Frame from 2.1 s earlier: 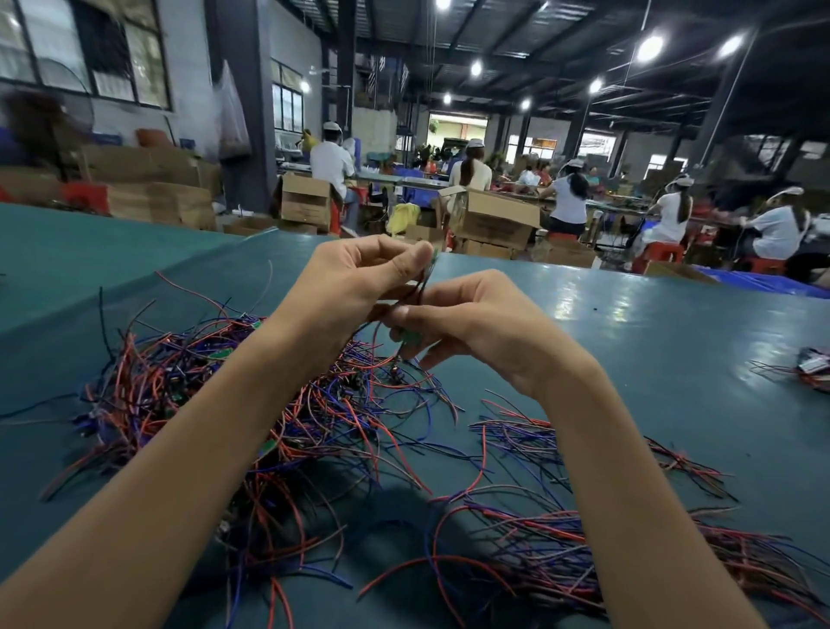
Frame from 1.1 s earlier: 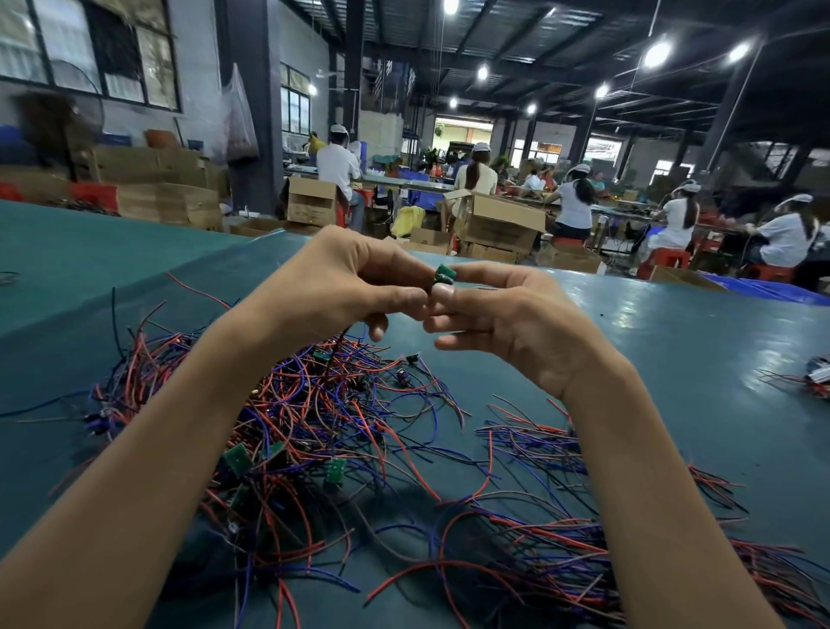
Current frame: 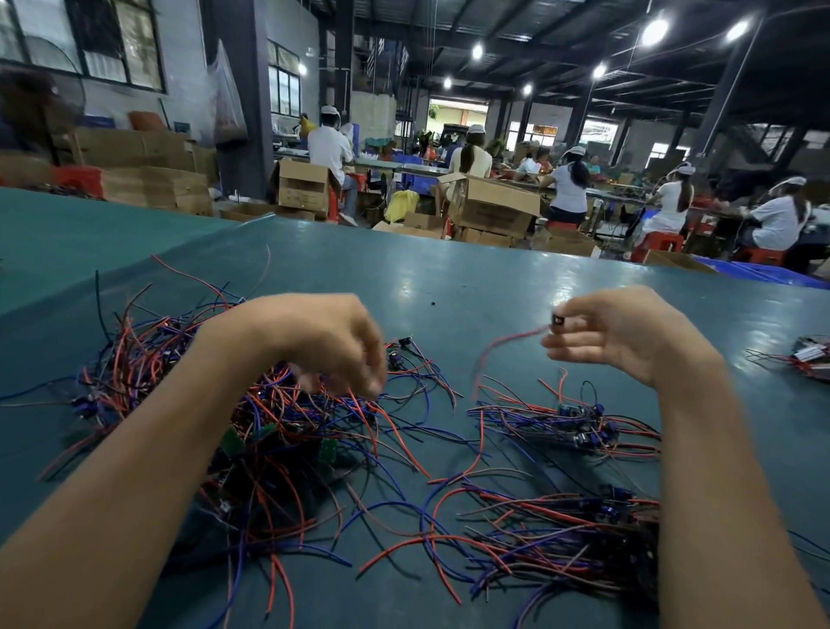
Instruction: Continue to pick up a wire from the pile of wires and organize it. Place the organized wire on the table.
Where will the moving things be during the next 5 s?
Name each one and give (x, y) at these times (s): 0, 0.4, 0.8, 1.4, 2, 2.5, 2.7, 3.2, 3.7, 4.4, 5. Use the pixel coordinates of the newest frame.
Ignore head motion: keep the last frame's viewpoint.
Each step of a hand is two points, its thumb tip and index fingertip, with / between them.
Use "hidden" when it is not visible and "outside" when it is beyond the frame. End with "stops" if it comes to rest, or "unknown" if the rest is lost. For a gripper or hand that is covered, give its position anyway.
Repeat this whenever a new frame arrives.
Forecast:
small circuit board with wires: (558, 320) (595, 397) (595, 397) hidden hidden hidden hidden hidden hidden hidden hidden
small circuit board with dark wires: (327, 451) (334, 461) (355, 405) (408, 264) (594, 391) (588, 400) (588, 400) hidden hidden hidden hidden
small circuit board with red and blue wires: hidden (297, 320) (297, 320) (295, 319) (294, 319) (297, 323) (314, 305) (395, 223) (426, 201) (384, 281) (409, 344)
left hand: (375, 388)/(379, 384) (356, 468)/(312, 446) (339, 415)/(331, 419) (399, 292)/(422, 295) (289, 315)/(280, 316) (311, 320)/(298, 315) (305, 279)/(302, 274) (391, 212)/(409, 230) (423, 199)/(445, 217) (405, 270)/(411, 291) (414, 353)/(407, 361)
right hand: (557, 317)/(554, 321) (596, 370)/(624, 366) (577, 315)/(595, 319) (433, 278)/(410, 244) (588, 391)/(602, 400) (569, 353)/(599, 347) (568, 328)/(588, 310) (452, 301)/(424, 282) (473, 276)/(446, 245) (415, 259)/(415, 271) (487, 260)/(480, 270)

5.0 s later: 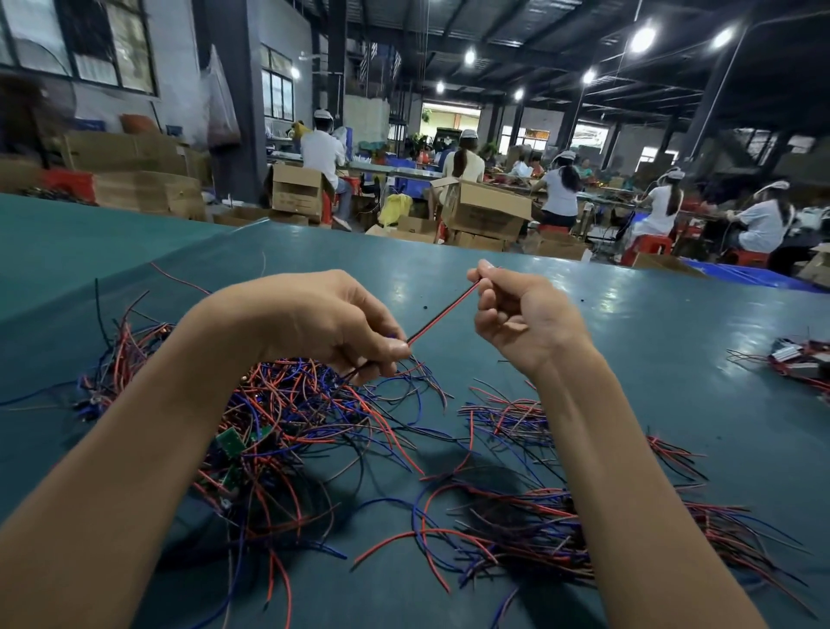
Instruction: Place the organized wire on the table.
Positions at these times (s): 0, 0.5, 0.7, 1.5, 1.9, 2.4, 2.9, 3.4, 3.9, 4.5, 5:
small circuit board with red and blue wires: (399, 348) (408, 288) (402, 286) (331, 294) (372, 304) (395, 292) (436, 323) (551, 501) hidden hidden hidden
left hand: (405, 356)/(398, 364) (421, 273)/(422, 280) (416, 271)/(416, 288) (341, 281)/(339, 289) (379, 292)/(399, 301) (395, 283)/(438, 284) (433, 311)/(458, 317) (532, 499)/(537, 497) (350, 325)/(354, 320) (338, 371)/(329, 349) (338, 366)/(332, 342)
right hand: (473, 267)/(467, 277) (493, 245)/(469, 271) (416, 282)/(403, 318) (370, 377)/(383, 411) (439, 296)/(433, 333) (441, 365)/(421, 356) (508, 246)/(495, 270) (639, 380)/(675, 393) (509, 337)/(521, 332) (382, 362)/(393, 363) (390, 375)/(402, 384)

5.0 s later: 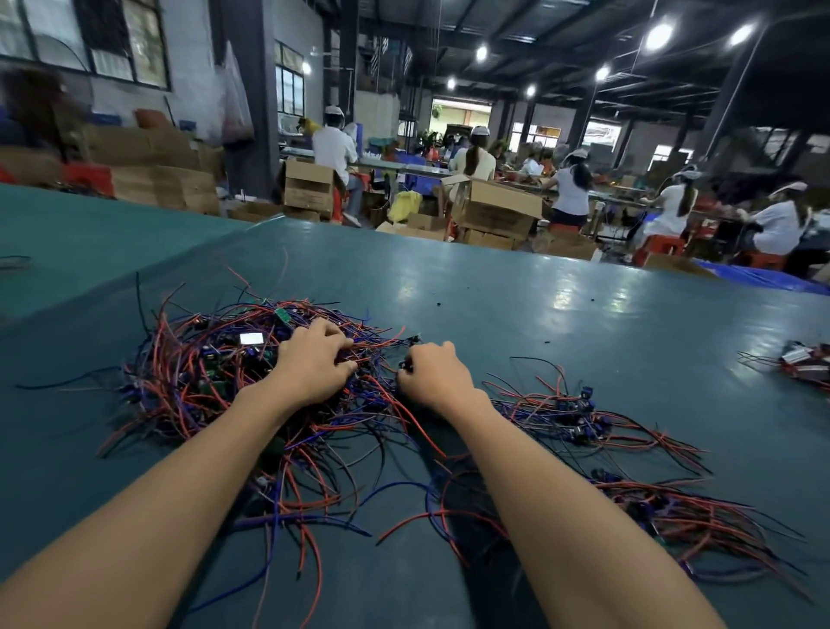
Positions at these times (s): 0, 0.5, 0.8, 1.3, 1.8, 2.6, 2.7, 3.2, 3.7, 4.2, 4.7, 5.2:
small circuit board with red and black wires: (406, 364) (463, 325) (447, 383) (487, 372) (581, 322) hidden hidden hidden hidden hidden hidden hidden
small circuit board with red and blue wires: (412, 340) (412, 340) (412, 340) (412, 340) (412, 340) (412, 340) (412, 340) (500, 274) (477, 377) (524, 399) (558, 415) (583, 427)
left hand: (359, 358)/(351, 336) (358, 378)/(353, 357) (402, 395)/(394, 376) (380, 387)/(365, 342) (358, 396)/(356, 356) (357, 403)/(349, 381) (356, 400)/(348, 378) (356, 399)/(348, 367) (395, 397)/(392, 376) (371, 400)/(355, 384) (397, 399)/(374, 391) (392, 410)/(385, 402)
right hand: (407, 368)/(417, 376) (466, 331)/(460, 325) (455, 395)/(445, 379) (482, 385)/(481, 375) (579, 331)/(570, 326) (478, 326)/(466, 323) (449, 339)/(427, 312) (489, 273)/(494, 277) (485, 357)/(467, 359) (579, 365)/(578, 383) (533, 391)/(535, 372) (449, 439)/(438, 439)

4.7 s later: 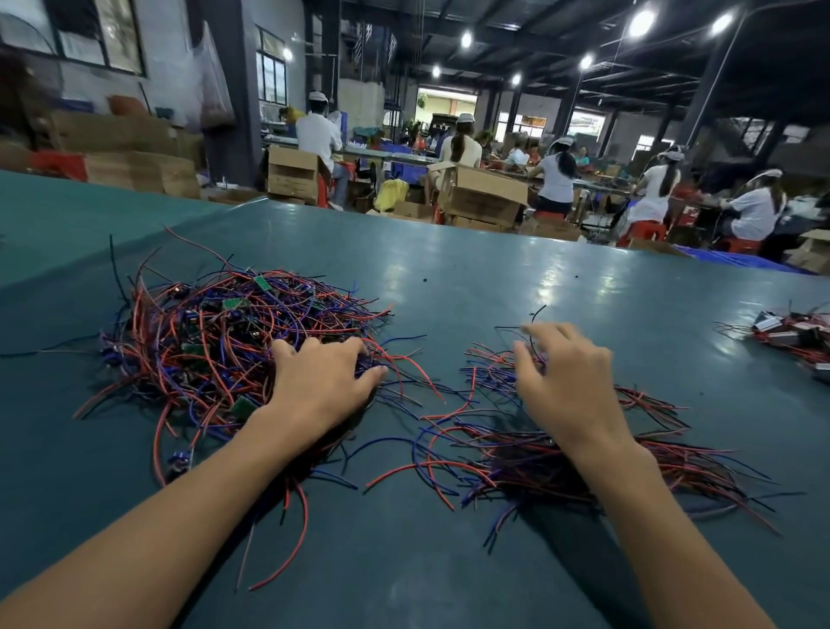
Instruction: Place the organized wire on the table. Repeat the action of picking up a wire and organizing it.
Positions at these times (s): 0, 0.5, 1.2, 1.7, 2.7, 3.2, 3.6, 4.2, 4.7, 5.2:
small circuit board with red and blue wires: (539, 360) (567, 377) stops
small circuit board with red and blue wires: hidden hidden (315, 289) (365, 295) (444, 387) (454, 419) (427, 345) (392, 335) (379, 319) (386, 323)
left hand: (385, 362)/(362, 357) (380, 373)/(373, 366) (306, 288)/(299, 270) (359, 302)/(369, 283) (450, 403)/(444, 406) (456, 436)/(449, 437) (420, 343)/(435, 347) (394, 323)/(394, 333) (375, 323)/(397, 325) (393, 341)/(419, 318)
right hand: (518, 347)/(520, 330) (437, 394)/(426, 395) (434, 399)/(425, 395) (448, 371)/(437, 354) (460, 349)/(443, 361) (511, 337)/(504, 352) (476, 327)/(434, 370) (403, 393)/(390, 420) (430, 352)/(413, 424) (451, 336)/(424, 394)

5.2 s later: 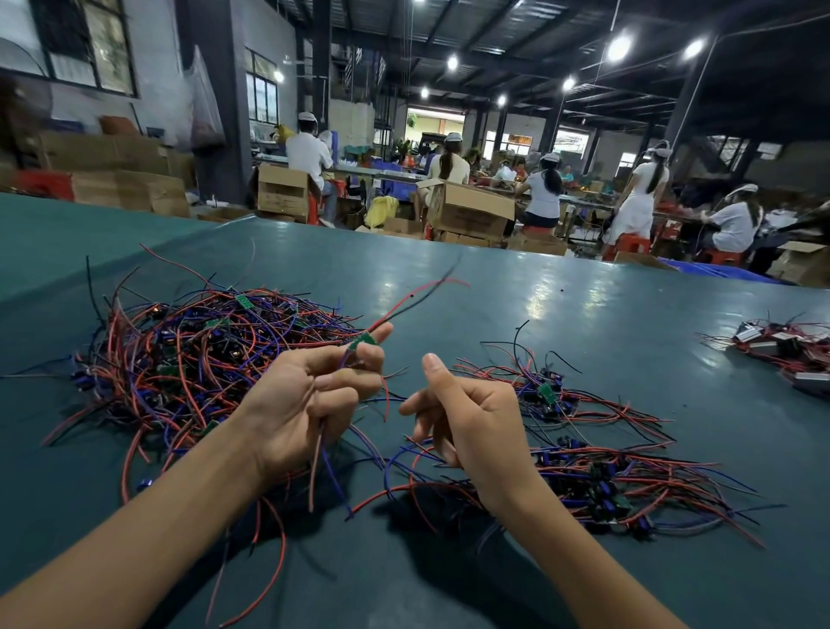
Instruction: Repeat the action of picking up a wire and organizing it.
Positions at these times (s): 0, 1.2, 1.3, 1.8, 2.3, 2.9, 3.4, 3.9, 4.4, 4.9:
small circuit board with red and blue wires: (363, 342) (506, 350) (520, 348) hidden hidden hidden hidden hidden hidden hidden
small circuit board with red and blue wires: (244, 301) (244, 301) (244, 301) hidden hidden (428, 380) (437, 393) (430, 438) (419, 411) (404, 377)
left hand: (371, 360)/(397, 336) (405, 376)/(405, 385) (392, 363)/(394, 372) (255, 301)/(275, 286) (228, 287)/(243, 292) (428, 375)/(449, 365) (436, 395)/(430, 362) (436, 432)/(440, 440) (430, 399)/(439, 414) (406, 363)/(415, 378)
right hand: (429, 354)/(403, 413) (511, 342)/(506, 350) (524, 344)/(525, 351) (540, 379)/(534, 374) (554, 374)/(551, 365) (447, 353)/(434, 364) (426, 385)/(422, 388) (459, 366)/(467, 386) (520, 333)/(503, 354) (400, 392)/(377, 418)

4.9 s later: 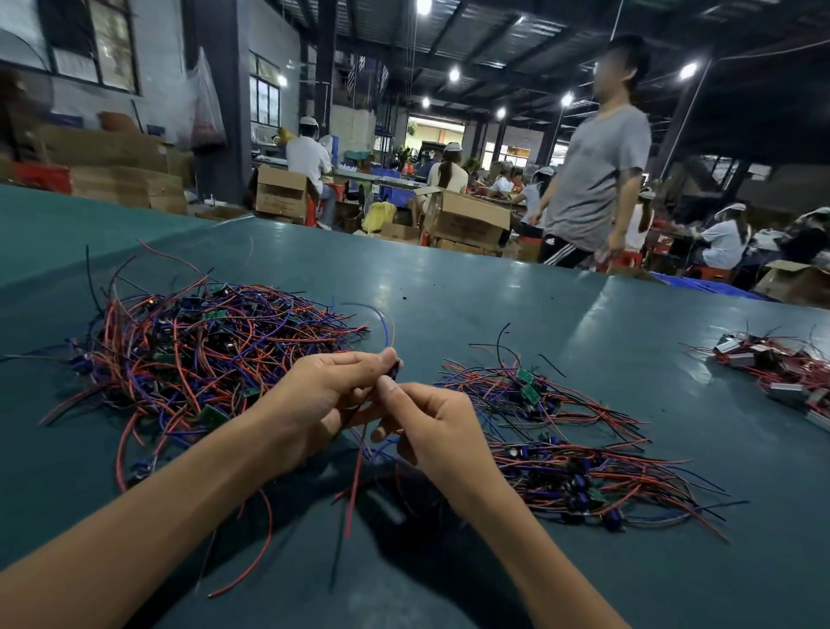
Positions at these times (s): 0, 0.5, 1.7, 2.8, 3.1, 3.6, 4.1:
small circuit board with red and blue wires: (392, 368) (393, 363) (369, 339) (508, 352) (548, 382) (537, 380) (523, 378)
left hand: (394, 355)/(403, 371) (392, 349)/(408, 360) (368, 344)/(403, 345) (410, 366)/(415, 373) (449, 362)/(449, 370) (288, 323)/(265, 320) (296, 302)/(284, 319)
right hand: (388, 384)/(365, 408) (379, 378)/(357, 400) (428, 364)/(394, 418) (512, 339)/(502, 346) (559, 381)/(548, 378) (480, 340)/(471, 334) (373, 430)/(383, 431)

